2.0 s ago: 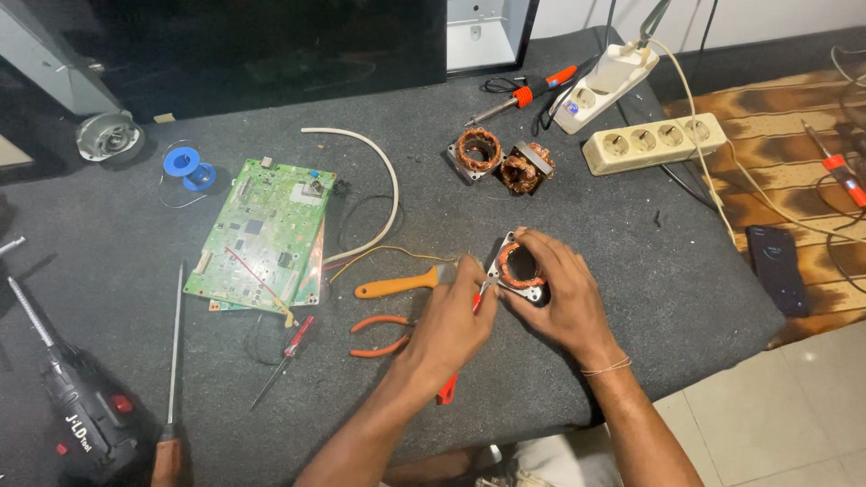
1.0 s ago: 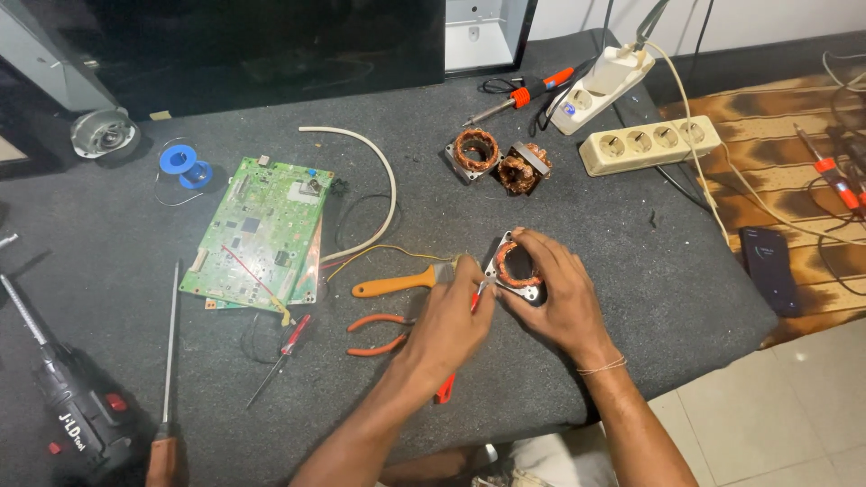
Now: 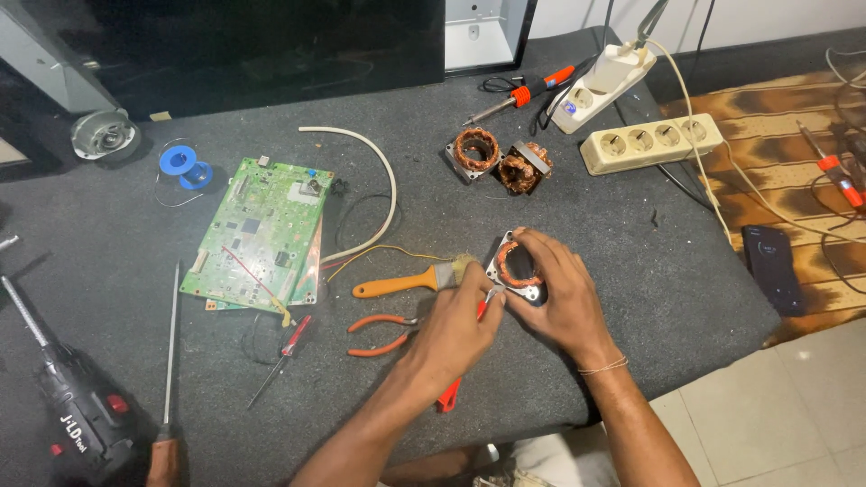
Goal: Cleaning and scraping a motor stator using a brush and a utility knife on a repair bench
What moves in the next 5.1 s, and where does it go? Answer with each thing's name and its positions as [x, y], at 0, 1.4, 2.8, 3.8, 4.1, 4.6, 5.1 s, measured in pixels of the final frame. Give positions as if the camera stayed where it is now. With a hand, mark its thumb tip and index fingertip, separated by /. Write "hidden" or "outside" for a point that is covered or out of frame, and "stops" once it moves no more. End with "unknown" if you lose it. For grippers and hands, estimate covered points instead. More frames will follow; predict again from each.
red utility knife: [467, 348] [459, 346] [453, 344] [448, 344] [448, 346] [443, 343] [447, 338]
right hand: [498, 291]/[514, 235] [514, 306]/[515, 235] stops

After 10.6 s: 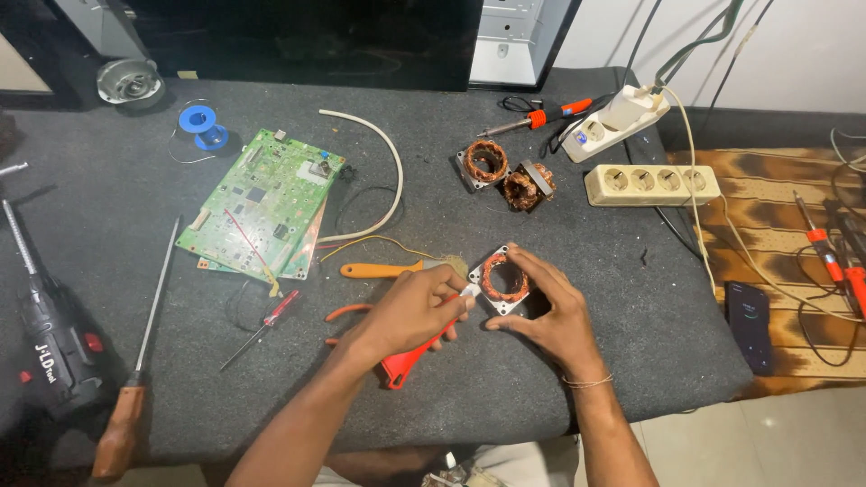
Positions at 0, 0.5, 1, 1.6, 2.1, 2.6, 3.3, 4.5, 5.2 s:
left hand: [466, 303]/[468, 298] [466, 306]/[468, 300] [465, 305]/[467, 297] [474, 317]/[476, 305] stops

